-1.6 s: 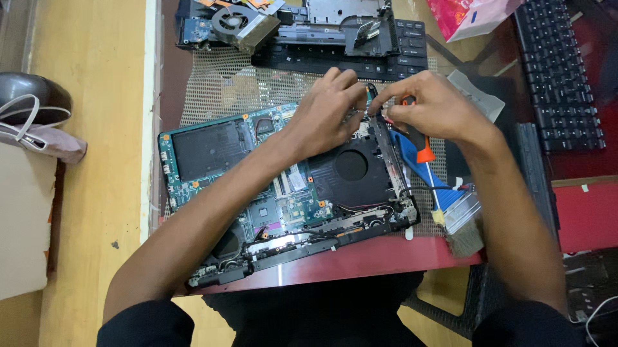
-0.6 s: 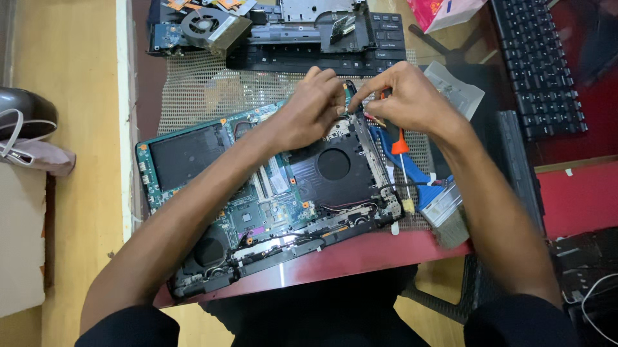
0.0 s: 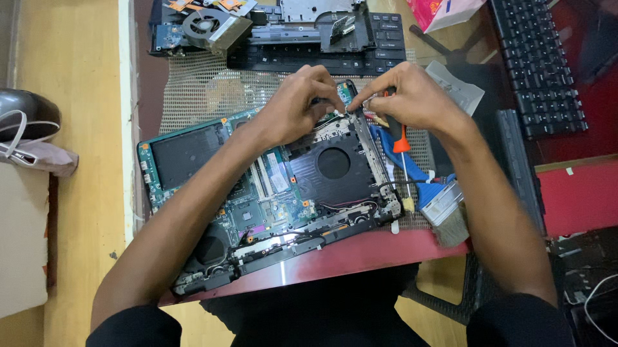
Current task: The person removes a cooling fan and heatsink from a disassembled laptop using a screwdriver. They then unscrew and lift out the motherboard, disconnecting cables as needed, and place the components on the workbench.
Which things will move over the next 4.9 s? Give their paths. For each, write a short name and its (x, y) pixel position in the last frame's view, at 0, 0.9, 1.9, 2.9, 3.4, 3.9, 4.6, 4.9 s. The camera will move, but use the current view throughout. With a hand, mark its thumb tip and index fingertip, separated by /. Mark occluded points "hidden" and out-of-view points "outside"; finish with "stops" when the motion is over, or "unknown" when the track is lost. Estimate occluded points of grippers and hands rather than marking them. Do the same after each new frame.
orange and black screwdriver: (402, 145) (404, 147) (422, 149) (437, 153) (435, 153) (438, 150) (371, 56) (367, 52)
left hand: (334, 109)/(347, 109) (348, 113)/(334, 93) (323, 109)/(336, 100) (327, 83)/(354, 100) (323, 78)/(350, 86) (337, 78)/(346, 89) (279, 100)/(305, 101) (284, 108)/(308, 109)
right hand: (372, 106)/(349, 112) (381, 107)/(359, 113) (373, 106)/(344, 97) (381, 120)/(353, 124) (380, 120)/(351, 124) (384, 112)/(367, 121) (387, 22)/(403, 8) (376, 15)/(394, 3)

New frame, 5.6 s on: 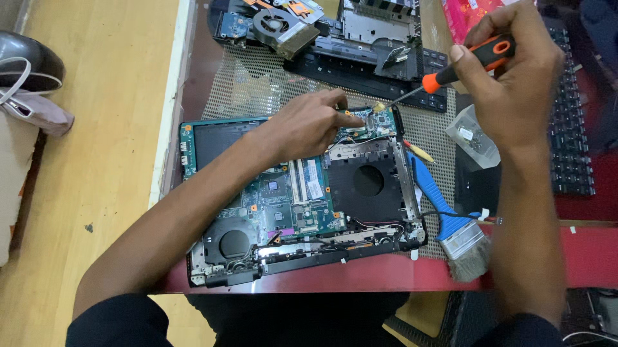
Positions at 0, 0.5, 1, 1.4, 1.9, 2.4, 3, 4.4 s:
orange and black screwdriver: (433, 82) (434, 80) (424, 80) (422, 78) (402, 73) stops
left hand: (337, 122)/(363, 120) (339, 119)/(364, 120) (334, 120)/(364, 122) (330, 119)/(361, 121) (332, 120)/(360, 116) (287, 69)/(310, 77) (261, 87)/(283, 77) (271, 94)/(290, 89)
right hand: (456, 49)/(477, 45) (458, 43)/(480, 42) (445, 60)/(458, 49) (453, 69)/(451, 54) (444, 52)/(412, 63) (414, 57)/(413, 49) (434, 71)/(407, 27) (421, 74)/(420, 30)

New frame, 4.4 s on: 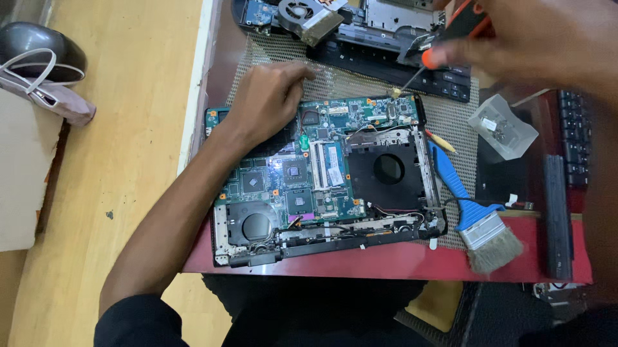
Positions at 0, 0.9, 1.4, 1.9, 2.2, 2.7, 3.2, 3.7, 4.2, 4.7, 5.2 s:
orange and black screwdriver: (430, 59) (432, 57) (440, 55) (419, 67) (493, 68) (526, 87) (514, 87) (549, 91) (599, 102) (559, 170) (511, 185)
small black tape piece: hidden hidden hidden (341, 129) (343, 120) (392, 124) (410, 132) (431, 110) (475, 88) (488, 93) hidden
left hand: (296, 80)/(314, 75) (304, 83)/(315, 79) (330, 106)/(336, 100) (344, 116)/(340, 125) (339, 108)/(343, 116) (402, 109)/(401, 120) (423, 122)/(437, 124) (435, 96)/(453, 92) (463, 71)/(479, 66) (485, 81)/(494, 81) (472, 105)/(475, 116)
right hand: (448, 60)/(449, 15) (473, 63)/(473, 50) (465, 39)/(471, 24) (450, 47)/(448, 21) (515, 52)/(520, 27) (535, 45)/(564, 28) (531, 18)/(578, 39) (552, 87)/(559, 58) (614, 97)/outside (566, 173)/(576, 161) (509, 201)/(516, 184)

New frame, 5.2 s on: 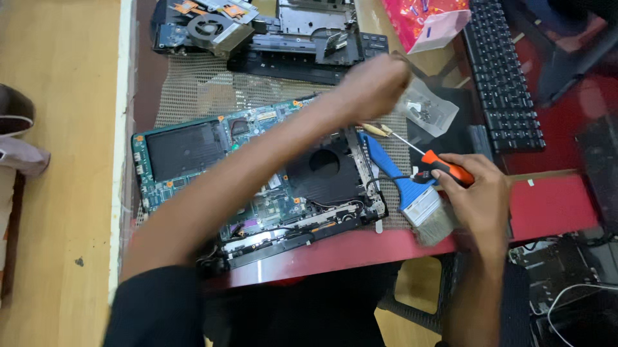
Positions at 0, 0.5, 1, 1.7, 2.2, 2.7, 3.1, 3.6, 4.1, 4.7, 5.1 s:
orange and black screwdriver: (431, 158) (430, 160) (429, 160) (427, 158) (424, 156) (418, 155) (410, 153) stops
thin black and white wires: (313, 128) (313, 128) (313, 128) (313, 128) (313, 128) (313, 128) (310, 145) (310, 146) (309, 145) (307, 143) (309, 138)
left hand: (390, 90)/(393, 100) (314, 91)/(346, 99) (330, 89)/(339, 102) (326, 91)/(342, 102) (292, 110)/(315, 116) (282, 146)/(288, 144) (281, 167)/(291, 172) (281, 176)/(293, 169) (280, 174)/(294, 169) (286, 130)/(278, 105) (289, 134)/(277, 123)
right hand: (438, 173)/(441, 157) (436, 171)/(439, 158) (437, 171)/(439, 158) (437, 170)/(438, 156) (436, 170)/(434, 155) (344, 122)/(331, 112) (314, 124)/(311, 118) (311, 127)/(313, 123) (310, 128)/(311, 129) (313, 129)/(310, 124) (322, 119)/(318, 113)

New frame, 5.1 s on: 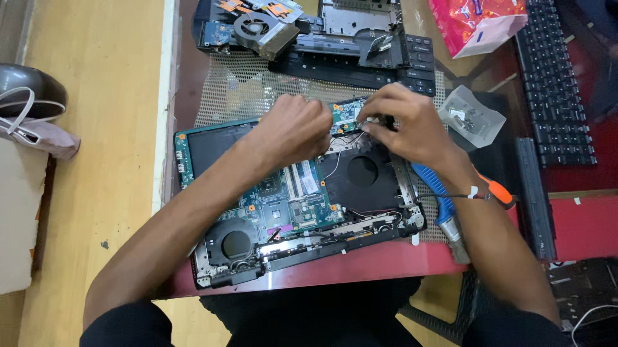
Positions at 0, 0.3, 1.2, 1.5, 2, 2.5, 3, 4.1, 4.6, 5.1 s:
left hand: (326, 139)/(315, 127) (325, 137)/(319, 119) (331, 141)/(323, 117) (331, 140)/(323, 118) (329, 142)/(324, 117) (328, 142)/(324, 113) (327, 143)/(323, 113) (334, 137)/(325, 106) stops
right hand: (364, 126)/(361, 120) (377, 125)/(374, 119) (368, 122)/(363, 115) (371, 123)/(368, 119) (369, 122)/(359, 110) (370, 121)/(360, 114) (380, 124)/(372, 126) (380, 103)/(370, 89) (397, 97)/(387, 85) (386, 125)/(377, 91)

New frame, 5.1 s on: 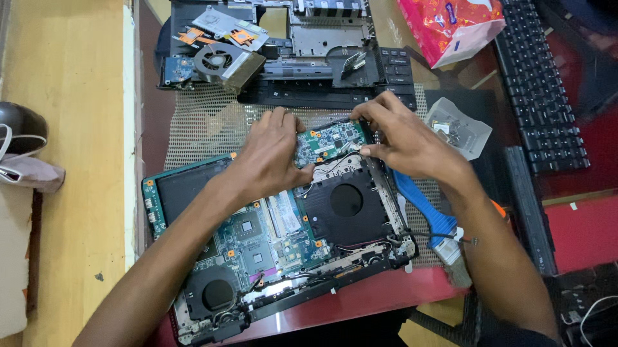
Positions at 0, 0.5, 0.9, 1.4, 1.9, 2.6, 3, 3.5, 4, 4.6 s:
right hand: (366, 152)/(353, 117) (366, 149)/(354, 112) (368, 149)/(357, 115) (358, 153)/(352, 143) (351, 146)/(352, 142) (359, 156)/(342, 135) (342, 148)/(342, 149) (352, 148)/(358, 146) (346, 145)/(350, 145) (348, 155)/(357, 158)

